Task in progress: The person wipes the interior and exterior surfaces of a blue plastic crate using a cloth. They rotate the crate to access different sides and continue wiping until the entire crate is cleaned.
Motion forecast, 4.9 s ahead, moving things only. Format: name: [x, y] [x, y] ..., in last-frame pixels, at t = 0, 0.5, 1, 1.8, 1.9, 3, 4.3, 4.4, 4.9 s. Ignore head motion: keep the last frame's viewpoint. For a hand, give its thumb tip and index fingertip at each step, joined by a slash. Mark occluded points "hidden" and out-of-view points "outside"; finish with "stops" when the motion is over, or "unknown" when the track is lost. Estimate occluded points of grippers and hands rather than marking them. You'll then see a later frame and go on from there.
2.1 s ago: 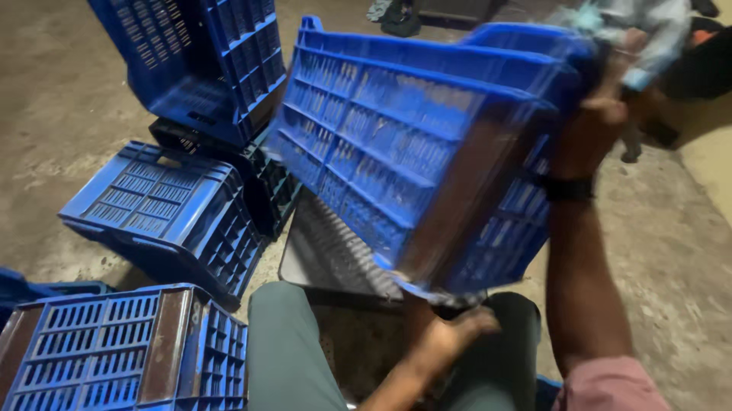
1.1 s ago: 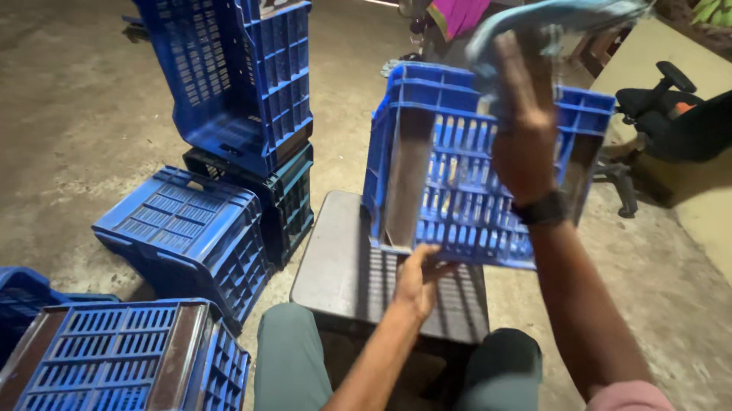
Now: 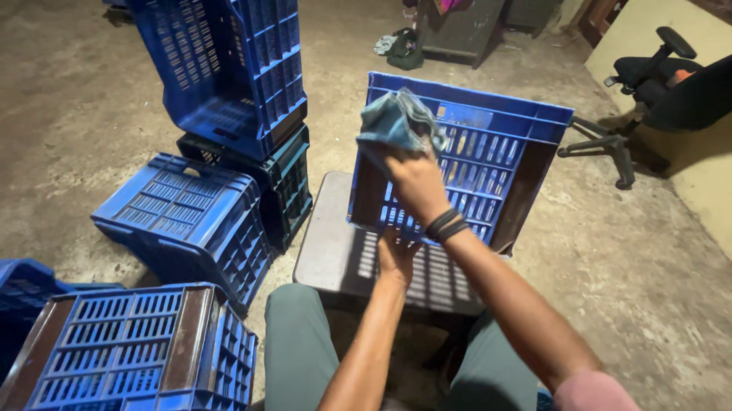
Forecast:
blue plastic crate with brown corners: [457, 166] [460, 145] [464, 135] [471, 148] [470, 148] [450, 151] [451, 142] [451, 144] [453, 155]
light blue cloth: [398, 126] [383, 169] [393, 170] [510, 121] [489, 129] [546, 189] [526, 217] [528, 189] [518, 166]
left hand: [394, 225]/[402, 221] [402, 217]/[398, 203] [395, 207]/[406, 192] [410, 218]/[415, 209] [409, 219]/[415, 210] [394, 216]/[399, 203] [396, 212]/[399, 209] [396, 215]/[401, 210] [399, 224]/[401, 215]
right hand: [397, 170]/[383, 159] [399, 202]/[375, 199] [404, 207]/[390, 196] [499, 164]/[497, 144] [475, 176]/[470, 151] [525, 224]/[521, 203] [490, 239]/[501, 196] [498, 219]/[520, 174] [476, 197]/[491, 153]

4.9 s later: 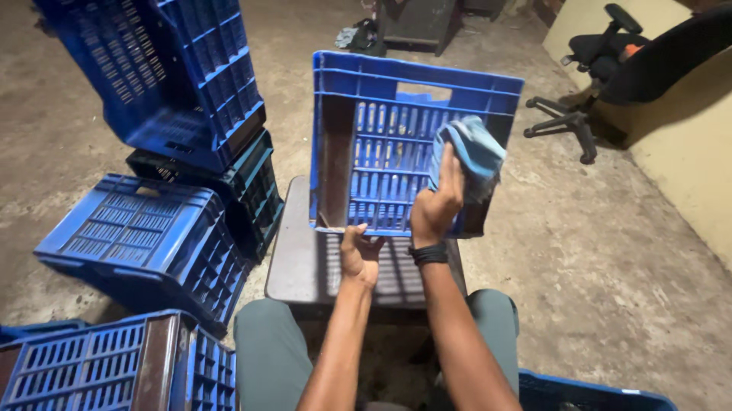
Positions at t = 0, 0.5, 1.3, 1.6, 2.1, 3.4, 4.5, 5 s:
blue plastic crate with brown corners: [409, 146] [413, 146] [410, 138] [411, 142] [414, 148] [418, 161] [416, 142] [419, 149]
light blue cloth: [471, 154] [417, 139] [379, 131] [496, 111] [419, 91] [360, 89] [411, 123] [397, 217]
left hand: [361, 224]/[363, 214] [361, 231]/[363, 221] [336, 208]/[358, 196] [341, 211]/[359, 201] [352, 219]/[369, 206] [366, 225]/[372, 213] [348, 216]/[367, 203] [338, 215]/[370, 206]
right hand: [433, 190]/[443, 143] [418, 160]/[409, 150] [397, 156]/[376, 140] [500, 148]/[490, 129] [403, 147]/[398, 106] [371, 131]/[356, 109] [420, 157]/[410, 142] [400, 244]/[388, 238]

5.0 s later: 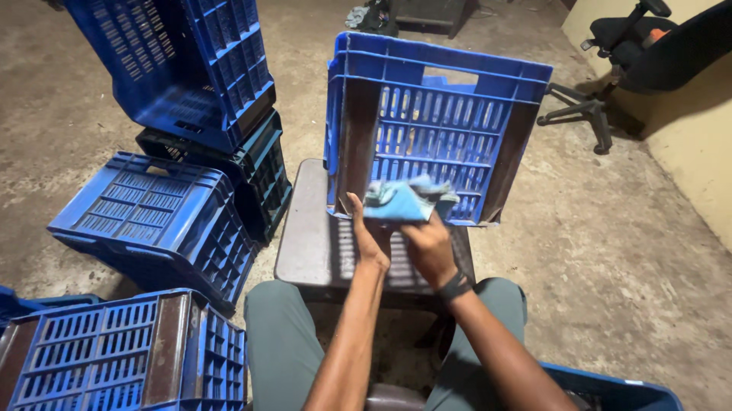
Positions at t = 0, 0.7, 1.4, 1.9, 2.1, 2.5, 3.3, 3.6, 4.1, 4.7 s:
blue plastic crate with brown corners: [432, 131] [430, 133] [421, 148] [418, 145] [418, 143] [419, 147] [411, 139] [411, 142] [400, 145] [407, 144]
light blue cloth: [408, 201] [432, 114] [461, 157] [423, 218] [431, 225] [492, 127] [480, 164] [499, 144] [478, 224] [474, 204]
left hand: [349, 197]/[381, 190] [346, 198]/[371, 187] [344, 207]/[367, 197] [342, 201]/[367, 190] [341, 202]/[366, 191] [342, 204]/[364, 193] [334, 197]/[361, 190] [334, 200]/[358, 192] [322, 204]/[349, 193] [329, 202]/[355, 192]
right hand: [411, 228]/[399, 222] [442, 141]/[433, 147] [471, 165]/[463, 157] [433, 244]/[423, 223] [441, 241]/[431, 229] [489, 134]/[488, 119] [485, 165]/[482, 154] [501, 160]/[501, 142] [485, 232]/[482, 212] [462, 229]/[460, 212]

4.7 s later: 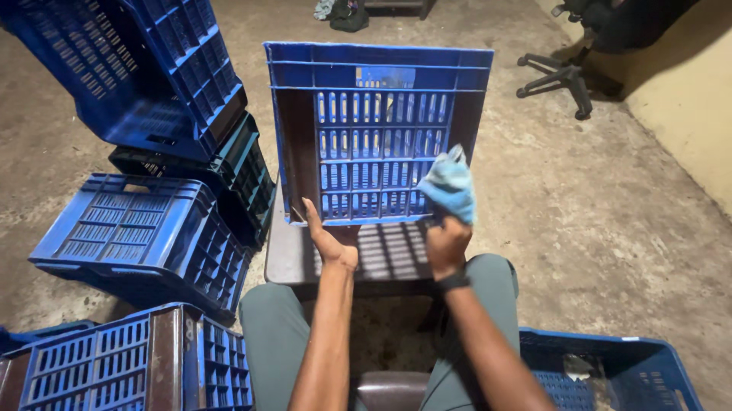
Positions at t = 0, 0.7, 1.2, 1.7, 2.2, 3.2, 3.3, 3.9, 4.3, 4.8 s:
blue plastic crate with brown corners: [375, 135] [384, 146] [386, 147] [387, 150] [391, 152] [418, 198] [421, 202] [434, 209] [368, 153] [349, 114]
light blue cloth: [450, 186] [409, 106] [374, 212] [378, 155] [454, 211] [558, 165] [574, 170] [592, 62] [599, 100] [437, 72]
left hand: [303, 202]/[331, 189] [317, 214]/[340, 203] [314, 217]/[342, 202] [322, 222]/[346, 208] [329, 226]/[352, 213] [253, 275]/[290, 252] [250, 267]/[282, 248] [311, 277]/[332, 263] [333, 228]/[341, 211] [362, 185]/[361, 182]
right hand: [441, 213]/[436, 196] [439, 137]/[425, 100] [382, 222]/[368, 211] [385, 179]/[369, 159] [474, 219]/[459, 200] [601, 149]/[589, 155] [614, 149]/[601, 156] [635, 75]/[619, 58] [610, 123]/[619, 101] [454, 127]/[436, 80]

